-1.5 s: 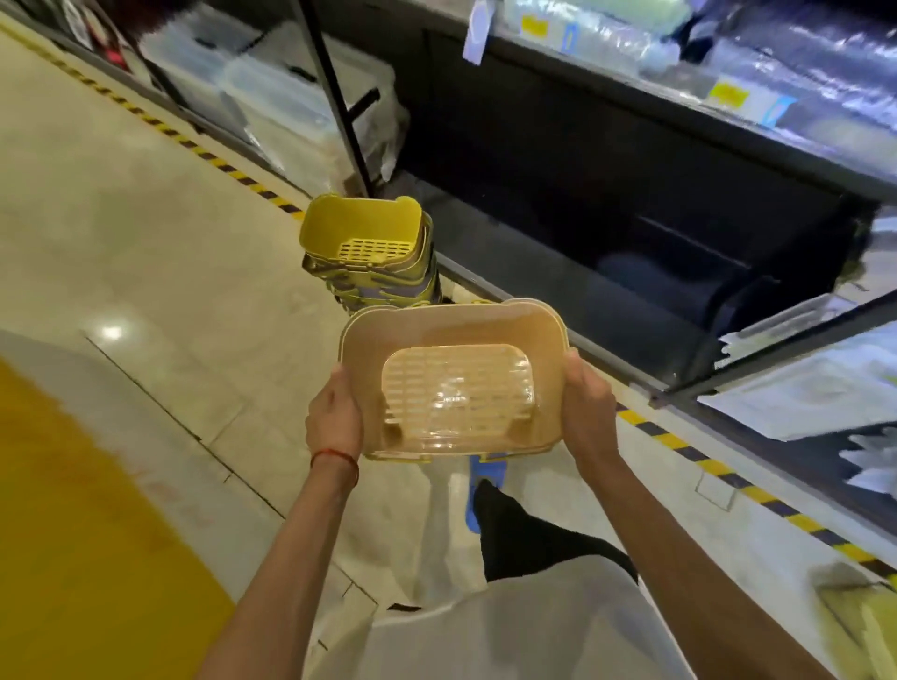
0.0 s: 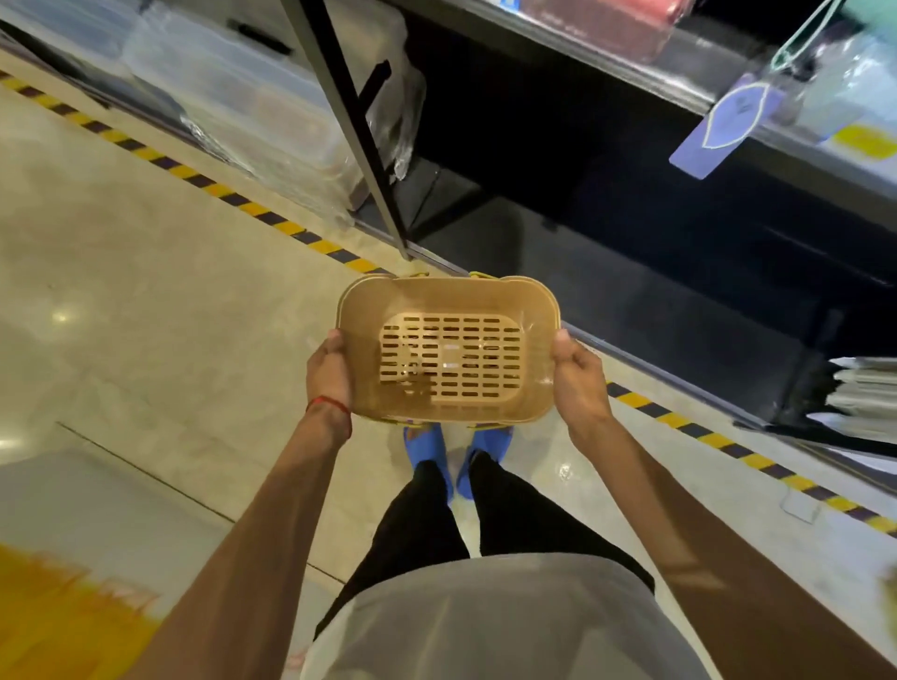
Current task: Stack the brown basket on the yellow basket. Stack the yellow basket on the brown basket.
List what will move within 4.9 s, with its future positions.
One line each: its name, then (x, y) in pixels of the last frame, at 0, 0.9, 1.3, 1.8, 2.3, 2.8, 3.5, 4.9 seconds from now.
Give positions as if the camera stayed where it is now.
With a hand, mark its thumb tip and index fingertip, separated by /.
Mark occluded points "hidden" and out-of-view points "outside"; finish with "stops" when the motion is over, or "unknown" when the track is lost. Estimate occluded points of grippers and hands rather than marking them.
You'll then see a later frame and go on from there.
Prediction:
left hand: (337, 333)/(356, 334) (356, 351)/(359, 349) (355, 356)/(353, 357) (419, 401)/(416, 381) (663, 554)/(680, 518) outside outside outside
right hand: (562, 330)/(530, 350) (530, 344)/(527, 349) (531, 347)/(533, 346) (578, 433)/(588, 428) outside outside outside outside

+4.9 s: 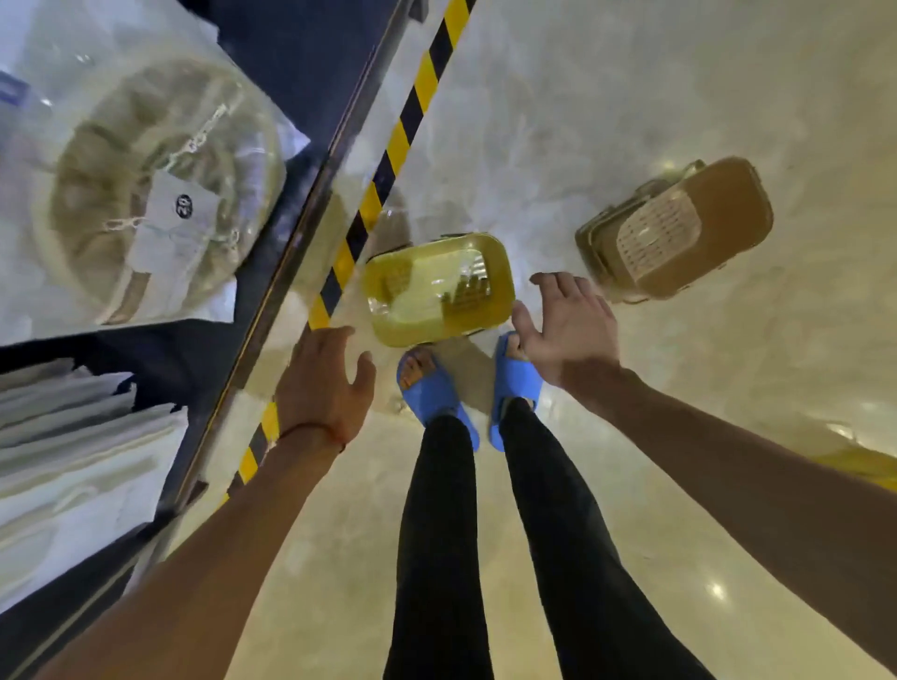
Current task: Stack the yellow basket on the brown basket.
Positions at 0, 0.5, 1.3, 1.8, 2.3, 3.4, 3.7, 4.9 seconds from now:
yellow plastic basket: (439, 289) (437, 293) (451, 350) (456, 509) outside outside outside outside
left hand: (365, 355)/(349, 333) (363, 289)/(359, 292) (300, 348)/(330, 351) (183, 650)/(283, 562) outside outside outside outside
right hand: (519, 302)/(538, 281) (501, 254)/(497, 270) (548, 268)/(513, 293) (618, 374)/(568, 444) outside outside outside outside

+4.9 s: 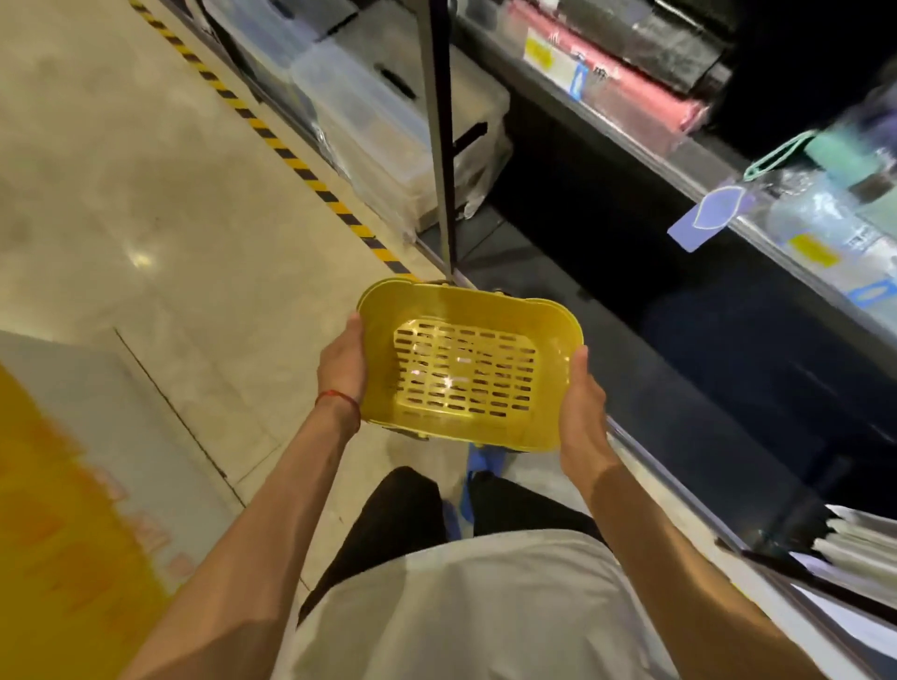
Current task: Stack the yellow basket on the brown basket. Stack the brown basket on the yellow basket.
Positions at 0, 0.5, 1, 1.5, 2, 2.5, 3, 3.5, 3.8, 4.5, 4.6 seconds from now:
yellow plastic basket: (469, 365) (451, 333) (442, 340) (451, 352) (452, 354) (460, 348) (460, 348) (460, 348) (460, 348) hidden hidden
left hand: (352, 309)/(370, 325) (373, 267)/(383, 287) (374, 293)/(384, 311) (379, 308)/(388, 318) (380, 311)/(391, 320) (405, 330)/(400, 307) (478, 424)/(496, 404) outside outside outside outside
right hand: (584, 353)/(554, 357) (545, 338)/(517, 337) (531, 348)/(502, 353) (534, 355)/(526, 359) (531, 351)/(518, 364) (514, 399)/(534, 400) (521, 540)/(536, 546) outside outside outside outside

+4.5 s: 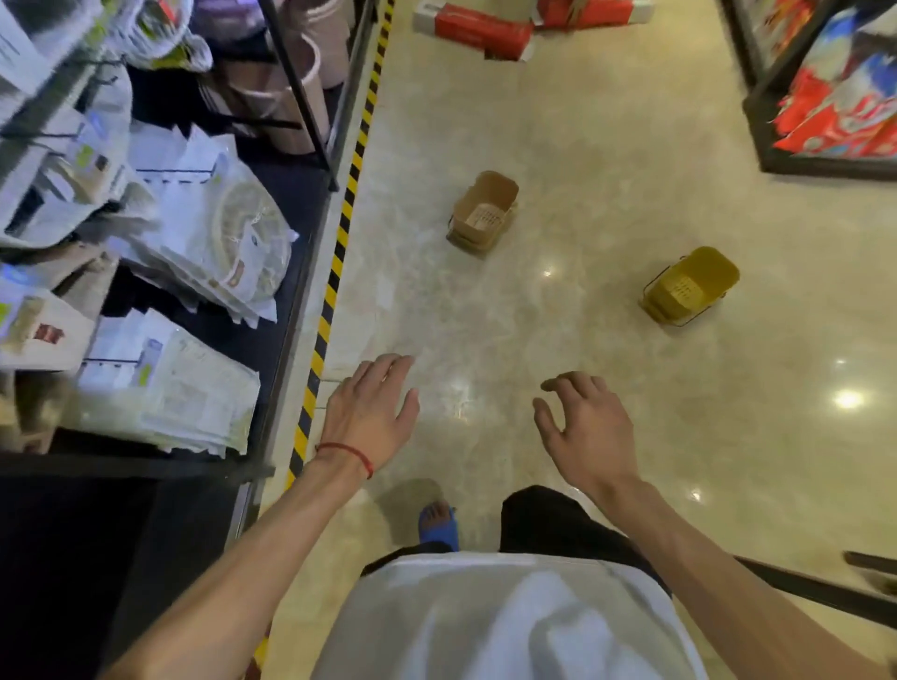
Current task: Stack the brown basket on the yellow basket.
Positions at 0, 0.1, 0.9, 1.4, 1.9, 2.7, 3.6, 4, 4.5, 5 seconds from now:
brown plastic basket: (484, 212) (484, 212) (484, 212) (484, 212) (484, 212) (484, 212) (496, 173) (499, 121) (506, 101) (509, 193)
left hand: (409, 391)/(406, 363) (418, 348)/(416, 323) (492, 101)/(482, 93) (471, 41)/(463, 37) (493, 57)/(481, 68) (469, 211)/(463, 223) (462, 180)/(476, 182) (469, 133)/(482, 129) (516, 124)/(518, 121) (563, 221)/(553, 215)
right hand: (543, 402)/(549, 394) (545, 361)/(550, 355) (573, 90)/(575, 94) (543, 19)/(543, 21) (529, 36)/(527, 40) (498, 162)/(500, 168) (501, 117)/(502, 143) (500, 51)/(502, 79) (478, 16)/(488, 48) (447, 113)/(459, 148)

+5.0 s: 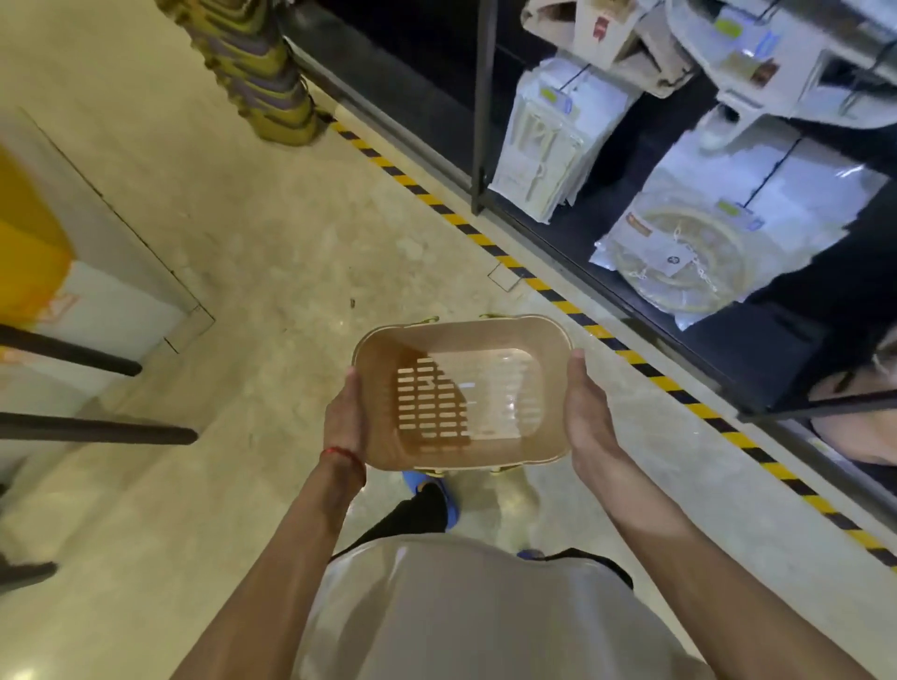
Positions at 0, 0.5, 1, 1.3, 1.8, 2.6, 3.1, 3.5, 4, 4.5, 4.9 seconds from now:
brown plastic basket: (464, 394) (320, 234) (243, 93) (182, 32) outside outside outside outside outside stops
left hand: (353, 364)/(382, 385) (216, 227)/(251, 245) (143, 101)/(177, 115) (91, 47)/(118, 54) outside outside outside outside outside outside outside
right hand: (584, 350)/(550, 367) (410, 171)/(403, 212) (316, 29)/(320, 68) outside/(250, 11) outside outside outside outside outside outside outside

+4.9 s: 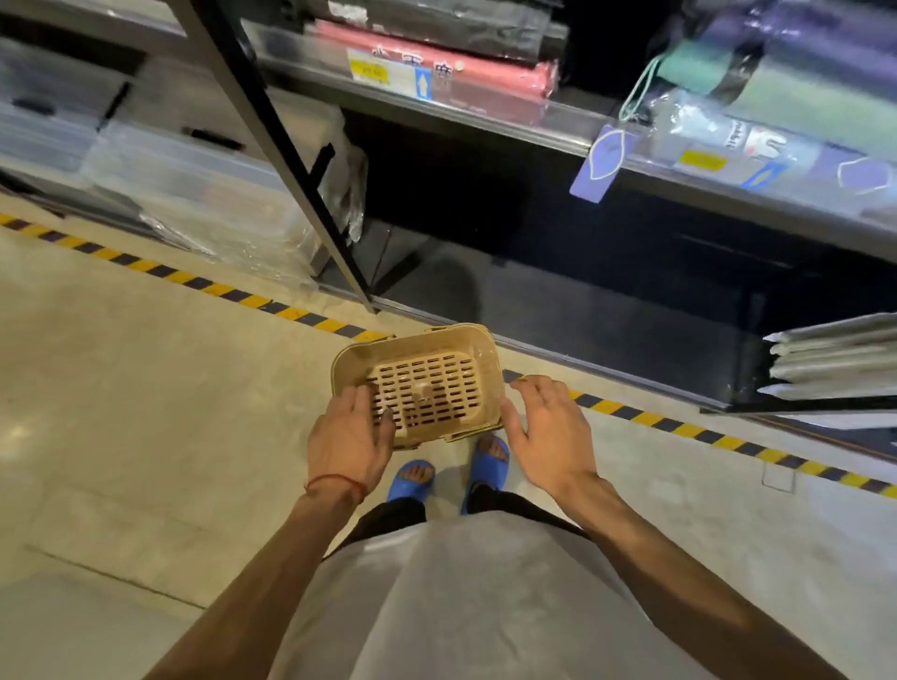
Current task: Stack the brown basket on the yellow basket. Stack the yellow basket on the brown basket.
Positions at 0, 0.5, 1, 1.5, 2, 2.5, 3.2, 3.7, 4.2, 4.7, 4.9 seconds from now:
left hand: (388, 411)/(372, 399) (497, 467)/(498, 436) outside/(801, 661) outside outside outside outside outside outside outside outside
right hand: (508, 398)/(514, 390) (581, 535)/(588, 524) outside outside outside outside outside outside outside outside outside

